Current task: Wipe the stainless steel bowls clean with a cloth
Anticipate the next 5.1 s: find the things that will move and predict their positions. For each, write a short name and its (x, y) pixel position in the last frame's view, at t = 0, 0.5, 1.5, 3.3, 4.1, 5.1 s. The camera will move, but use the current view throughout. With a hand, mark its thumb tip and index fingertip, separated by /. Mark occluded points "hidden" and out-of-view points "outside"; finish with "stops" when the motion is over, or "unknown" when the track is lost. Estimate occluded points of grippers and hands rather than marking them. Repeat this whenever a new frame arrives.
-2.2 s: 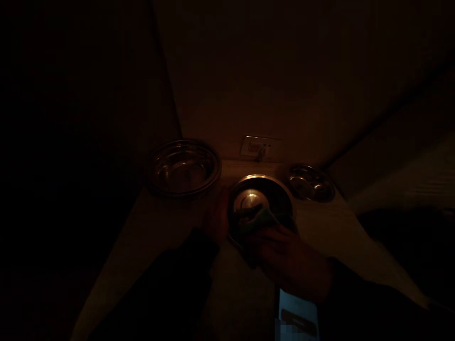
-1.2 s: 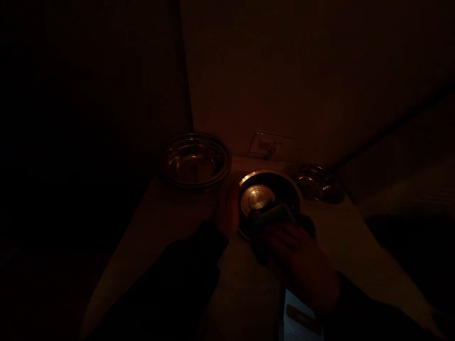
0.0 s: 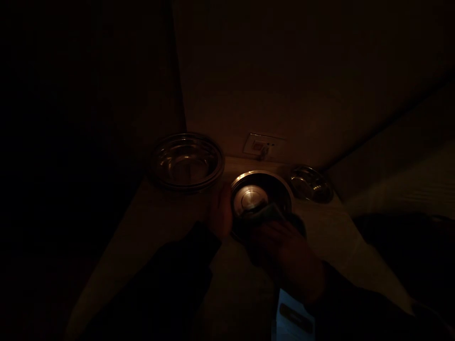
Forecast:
green cloth: (262, 221) (259, 218) (248, 213) (267, 213) (247, 215) (252, 215)
right hand: (248, 243)/(241, 240) (246, 242)/(238, 237) (229, 230)/(224, 221) (254, 243)/(244, 228) (233, 233)/(225, 230) (241, 240)/(234, 235)

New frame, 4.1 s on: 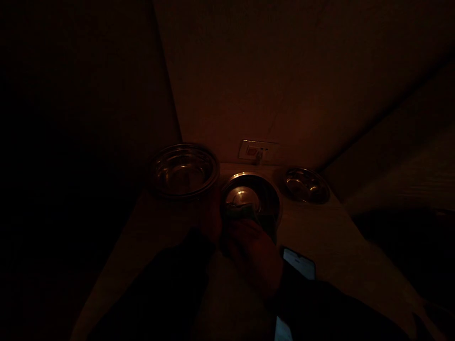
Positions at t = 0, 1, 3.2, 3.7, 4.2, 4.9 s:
left hand: (216, 184)/(229, 189) (218, 186)/(232, 191) (225, 184)/(235, 192) unknown
right hand: (231, 238)/(223, 235) (238, 245)/(231, 240) (248, 237)/(238, 225) (240, 240)/(227, 220) (250, 249)/(235, 229) (244, 226)/(233, 218)

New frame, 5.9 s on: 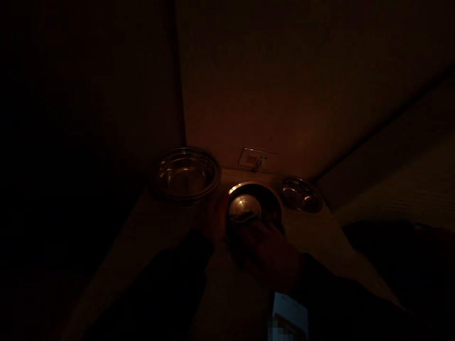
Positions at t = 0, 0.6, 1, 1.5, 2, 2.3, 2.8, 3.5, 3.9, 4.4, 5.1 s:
deep stainless steel bowl: (255, 214) (252, 215) (249, 211) (250, 214) (248, 211) (249, 212) (250, 212) (250, 212) (249, 211) (245, 210) (246, 206)
green cloth: (249, 226) (265, 228) (239, 221) (239, 222) (243, 223) (266, 229) (265, 228) (243, 224) (254, 224) (237, 218) (268, 211)
left hand: (224, 191)/(232, 198) (225, 189)/(235, 193) (222, 191)/(232, 193) (215, 194)/(226, 197) (215, 190)/(226, 193) stops
right hand: (240, 252)/(231, 231) (253, 250)/(244, 240) (231, 243)/(226, 228) (227, 242)/(222, 225) (231, 244)/(226, 233) (248, 251)/(242, 245) (247, 248)/(240, 243) (234, 247)/(229, 228) (240, 250)/(236, 235) (231, 245)/(224, 227) (263, 231)/(256, 222)

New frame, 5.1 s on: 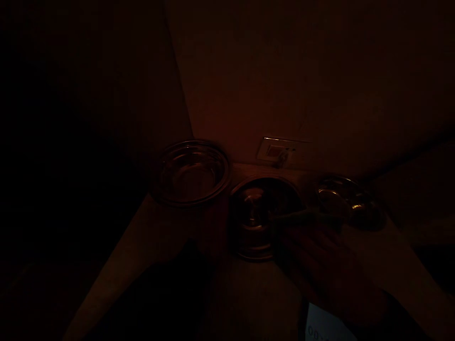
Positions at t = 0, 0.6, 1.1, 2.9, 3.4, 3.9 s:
deep stainless steel bowl: (265, 218) (268, 216) (271, 214) (280, 231) (285, 231) (276, 229)
green cloth: (299, 227) (304, 219) (299, 224) (292, 224) (296, 228) (277, 244)
right hand: (290, 258)/(278, 242) (297, 246)/(288, 232) (290, 247)/(279, 232) (285, 262)/(273, 255) (287, 268)/(274, 257) (275, 274)/(256, 258)

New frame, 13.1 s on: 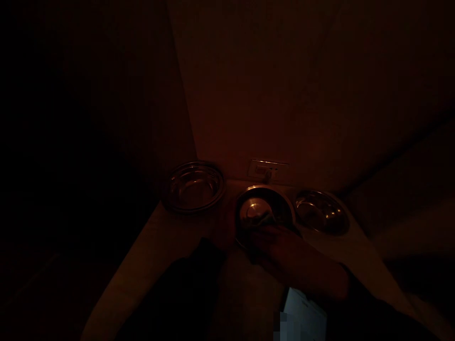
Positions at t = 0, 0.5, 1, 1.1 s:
green cloth: (262, 230) (270, 229) (256, 230) (253, 227)
right hand: (257, 258)/(247, 246) (259, 263)/(248, 246) (259, 257)/(239, 240) (255, 258)/(237, 236)

